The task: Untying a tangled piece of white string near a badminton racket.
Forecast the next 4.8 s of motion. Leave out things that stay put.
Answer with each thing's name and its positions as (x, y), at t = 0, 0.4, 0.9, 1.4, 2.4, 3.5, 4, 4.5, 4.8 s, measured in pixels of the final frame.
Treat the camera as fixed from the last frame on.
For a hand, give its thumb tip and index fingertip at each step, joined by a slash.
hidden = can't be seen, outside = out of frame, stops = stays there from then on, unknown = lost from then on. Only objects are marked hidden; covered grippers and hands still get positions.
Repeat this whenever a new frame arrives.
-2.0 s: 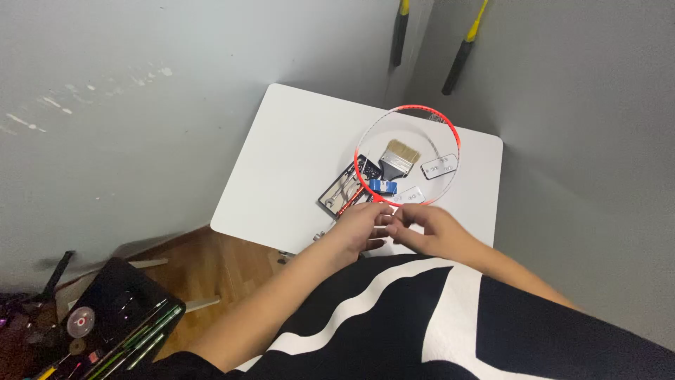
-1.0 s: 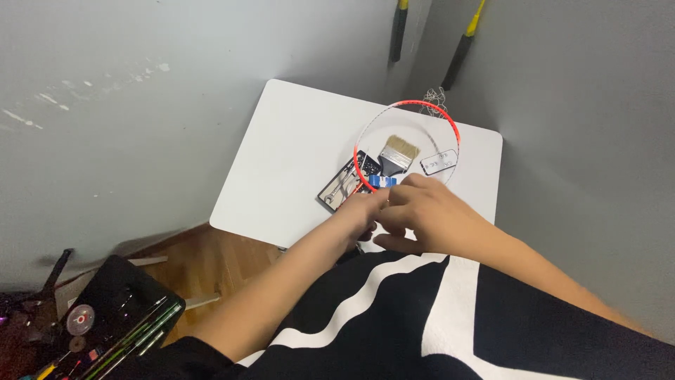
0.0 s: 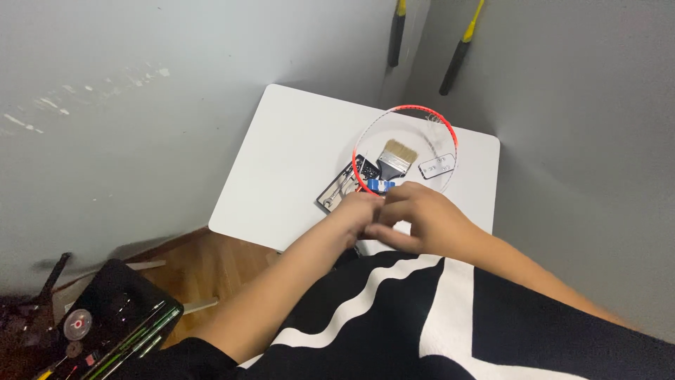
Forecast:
tangled white string: (435, 127) (433, 123) (434, 120) (439, 114) (445, 113) (435, 149) (440, 119) (450, 111) (450, 121)
left hand: (387, 203)/(392, 205) (399, 219)/(397, 223) (397, 225)/(383, 228) (389, 186)/(378, 187) (388, 198)/(382, 211) (368, 194)/(367, 201) (235, 132)/(238, 136) (356, 182)/(368, 192) (352, 197)/(366, 195)
right hand: (374, 235)/(384, 230) (414, 195)/(406, 206) (400, 215)/(402, 223) (390, 211)/(392, 207) (457, 115)/(489, 110) (475, 81)/(480, 67) (352, 200)/(355, 206) (313, 266)/(308, 260) (304, 260)/(310, 264)

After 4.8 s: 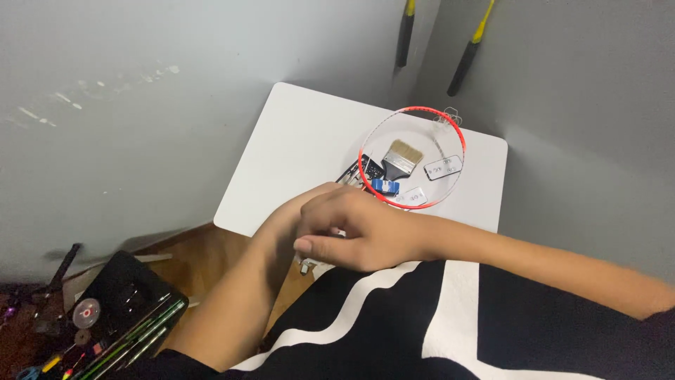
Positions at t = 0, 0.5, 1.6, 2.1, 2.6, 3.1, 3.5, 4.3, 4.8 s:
tangled white string: (449, 118) (443, 109) (443, 109) (433, 102) (446, 112) (444, 111) (443, 107) stops
left hand: (352, 194)/(366, 191) (291, 119)/(297, 124) (264, 122)/(257, 128) (345, 171)/(344, 188) (231, 109)/(230, 124) (331, 170)/(336, 180) (329, 182)/(331, 194) (330, 175)/(334, 183) (287, 183)/(279, 162)
right hand: (302, 252)/(307, 257) (366, 151)/(362, 129) (345, 185)/(348, 190) (304, 262)/(326, 248) (335, 192)/(341, 216) (311, 227)/(318, 211) (356, 200)/(361, 208) (358, 188)/(361, 168) (342, 210)/(347, 214)

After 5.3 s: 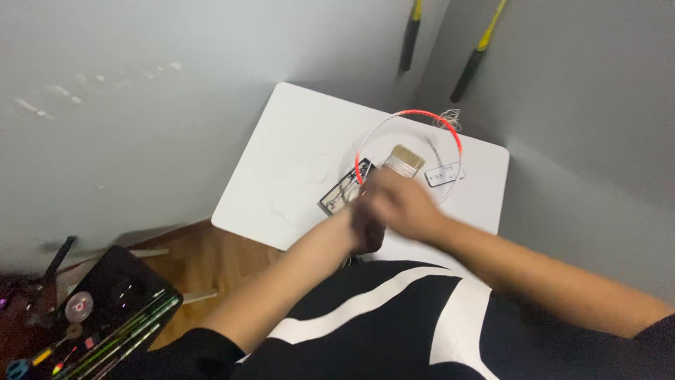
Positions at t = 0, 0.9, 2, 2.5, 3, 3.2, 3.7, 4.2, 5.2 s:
tangled white string: (448, 120) (459, 87) (447, 113) (440, 80) (426, 110) (435, 103) (440, 125) (443, 123) (454, 116)
left hand: (383, 193)/(371, 208) (385, 210)/(379, 220) (387, 210)/(379, 219) (386, 209)/(380, 219) (332, 223)/(333, 233) (291, 214)/(285, 225) (255, 213)/(249, 224) (252, 211)/(244, 223) (265, 222)/(263, 227)
right hand: (371, 202)/(369, 195) (472, 53)/(482, 56) unknown

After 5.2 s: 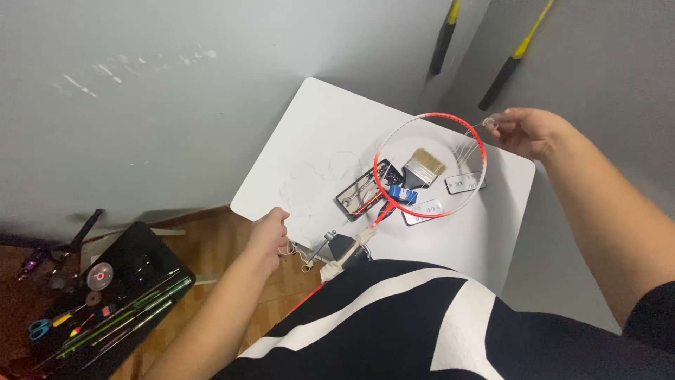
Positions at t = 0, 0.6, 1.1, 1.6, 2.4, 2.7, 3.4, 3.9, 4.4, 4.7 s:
tangled white string: (488, 125) (498, 119) (477, 121) (473, 121) (496, 106) (492, 108) (476, 111) (483, 117) (474, 121) (476, 122)
left hand: (286, 213)/(283, 218) (288, 218)/(288, 223) (266, 216)/(263, 224) (266, 219)/(261, 228) (286, 230)/(288, 233) (276, 233)/(282, 235) (276, 254)/(282, 259) (272, 251)/(279, 257) (272, 255)/(279, 261) (272, 258)/(279, 263)
right hand: (498, 111)/(498, 117) (531, 93)/(532, 99) (664, 42)/(660, 49) (487, 113)/(483, 121) (526, 83)/(519, 85) (513, 105)/(508, 91) (488, 117)/(501, 90) (503, 108)/(513, 91) (482, 123)/(480, 133) (500, 104)/(502, 112)

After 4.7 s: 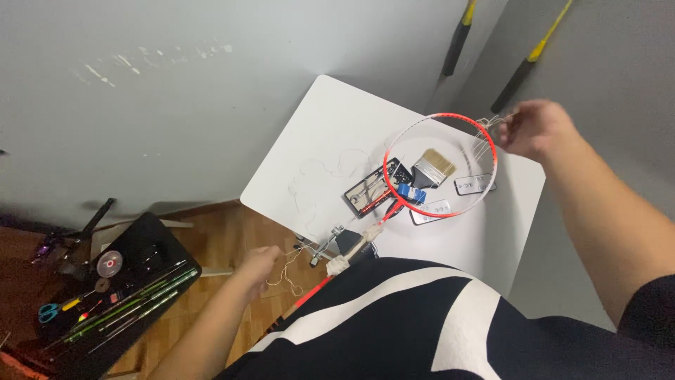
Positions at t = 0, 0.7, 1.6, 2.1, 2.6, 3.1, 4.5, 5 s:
tangled white string: (486, 125) (485, 128) (489, 125) (503, 115) (499, 116) (493, 124) (500, 101) (473, 117)
left hand: (277, 254)/(284, 259) (278, 255)/(283, 262) (284, 259)/(285, 267) (293, 257)/(291, 264) (293, 256)/(287, 262) (288, 261)/(291, 268) (495, 124)/(488, 109) (462, 135)/(462, 123)
right hand: (511, 108)/(512, 115) (497, 114)/(500, 104) (531, 89)/(524, 98) (540, 83)/(536, 80) (513, 115)/(526, 82) (492, 144)/(524, 100) (516, 102)/(529, 71) (494, 125)/(498, 104)

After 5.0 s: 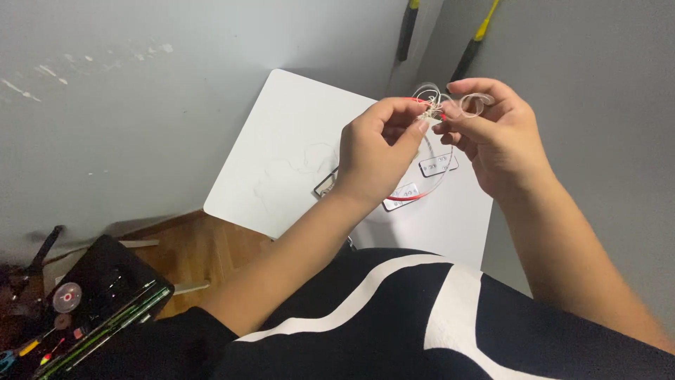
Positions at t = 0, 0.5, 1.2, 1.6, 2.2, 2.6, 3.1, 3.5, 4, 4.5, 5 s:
tangled white string: (432, 103) (358, 128) (338, 176) (350, 169) (356, 131) (400, 135) (398, 139) (397, 140) (399, 139) (411, 136) (422, 137)
red-handled awl: (346, 196) (346, 196) (346, 196) (338, 202) (439, 154) (436, 156) (424, 170) (428, 168) (426, 170) (431, 163) (441, 160)
left hand: (424, 122)/(423, 110) (360, 143)/(359, 137) (331, 180)/(328, 177) (337, 171)/(333, 166) (364, 140)/(361, 137) (405, 144)/(404, 143) (399, 150)/(399, 149) (400, 150)/(402, 146) (403, 152)/(403, 143) (412, 150)/(410, 149) (421, 155)/(419, 153)
right hand: (452, 109)/(455, 89) (464, 168)/(457, 164) (361, 182)/(354, 175) (353, 194)/(354, 184) (456, 164)/(450, 167) (468, 180)/(432, 175) (436, 186)/(413, 158) (441, 187)/(418, 156) (435, 182)/(413, 154) (439, 183)/(430, 147) (447, 171)/(441, 151)

